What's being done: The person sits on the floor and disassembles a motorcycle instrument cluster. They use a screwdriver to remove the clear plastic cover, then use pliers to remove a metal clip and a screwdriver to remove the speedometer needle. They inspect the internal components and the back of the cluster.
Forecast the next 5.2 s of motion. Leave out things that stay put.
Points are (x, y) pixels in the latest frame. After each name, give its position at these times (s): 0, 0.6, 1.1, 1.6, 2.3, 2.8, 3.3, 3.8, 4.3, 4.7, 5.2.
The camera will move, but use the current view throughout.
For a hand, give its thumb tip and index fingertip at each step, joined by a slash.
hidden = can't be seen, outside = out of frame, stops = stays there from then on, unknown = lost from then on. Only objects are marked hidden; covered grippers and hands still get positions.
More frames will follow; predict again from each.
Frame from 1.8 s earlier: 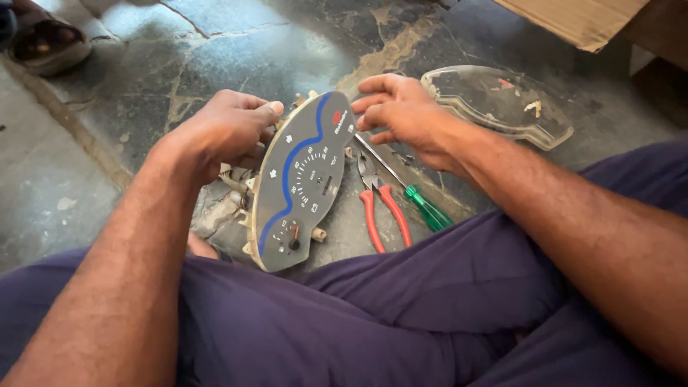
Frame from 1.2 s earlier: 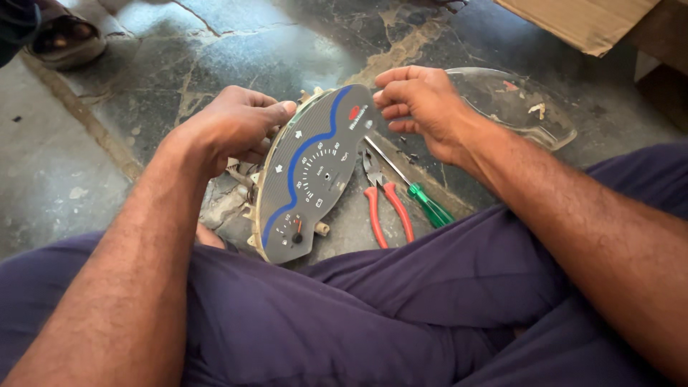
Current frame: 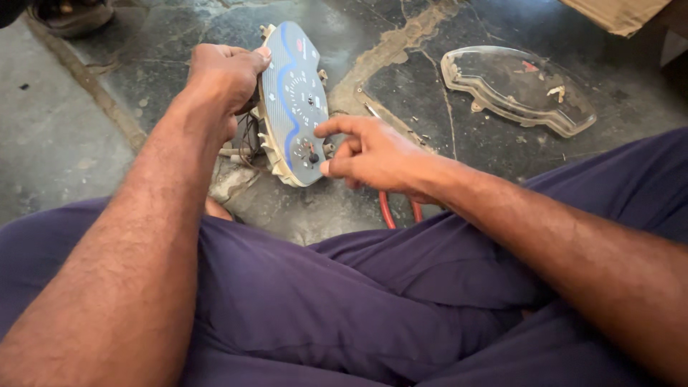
left hand: (269, 52)/(264, 69) (269, 53)/(270, 69) (269, 56)/(266, 71) (267, 51)/(264, 75) (269, 51)/(268, 77) (269, 48)/(269, 76) (260, 37)/(255, 68) (262, 37)/(265, 77) (264, 35)/(270, 80) stops
right hand: (324, 173)/(316, 136) (323, 174)/(315, 137) (320, 174)/(317, 130) (316, 182)/(313, 128) (314, 188)/(304, 129) (307, 183)/(292, 136) (317, 157)/(311, 121) (318, 167)/(314, 134) (316, 170)/(311, 138) (314, 173)/(308, 145) (314, 173)/(309, 150)

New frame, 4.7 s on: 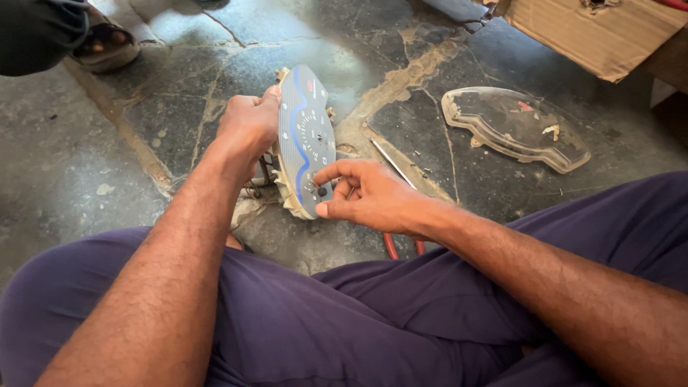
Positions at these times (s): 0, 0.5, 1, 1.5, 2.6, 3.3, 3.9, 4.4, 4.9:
grey and blue instrument cluster: (305, 142) (305, 142) (304, 141) (304, 142) (307, 141) (306, 142) (307, 144) (308, 145) (318, 127)
left hand: (278, 86)/(284, 124) (278, 86)/(284, 122) (279, 85)/(287, 122) (278, 86)/(286, 122) (279, 86)/(276, 107) (277, 86)/(279, 111) (279, 88)/(279, 114) (279, 90)/(281, 121) (329, 146)/(272, 58)
right hand: (321, 213)/(316, 185) (321, 213)/(317, 189) (333, 169)/(335, 125) (335, 174)/(335, 129) (338, 214)/(308, 168) (334, 207)/(309, 175) (333, 212)/(322, 168) (334, 214)/(314, 180) (364, 211)/(339, 153)

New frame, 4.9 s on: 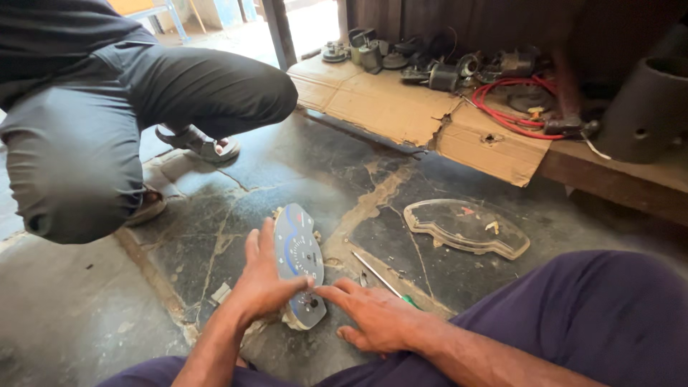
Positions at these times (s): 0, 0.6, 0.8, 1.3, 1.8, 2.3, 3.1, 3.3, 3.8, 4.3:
green-handled screwdriver: (394, 291) (394, 291) (394, 291) (394, 291) (394, 291) (397, 292) (387, 287) (369, 281) (358, 351) (355, 355)
left hand: (309, 280)/(259, 218) (308, 294)/(272, 226) (310, 293)/(271, 224) (311, 289)/(268, 221) (312, 290)/(269, 223) (301, 285)/(251, 229) (289, 246)/(264, 242) (286, 240)/(279, 237) (278, 232)/(290, 238) (269, 233)/(289, 238)
right hand: (344, 337)/(317, 287) (346, 338)/(321, 291) (344, 338)/(319, 289) (343, 337)/(320, 291) (348, 311)/(342, 284) (401, 344)/(387, 277) (397, 297)/(401, 273) (385, 286)/(374, 263) (382, 359)/(364, 338) (379, 359)/(362, 339)

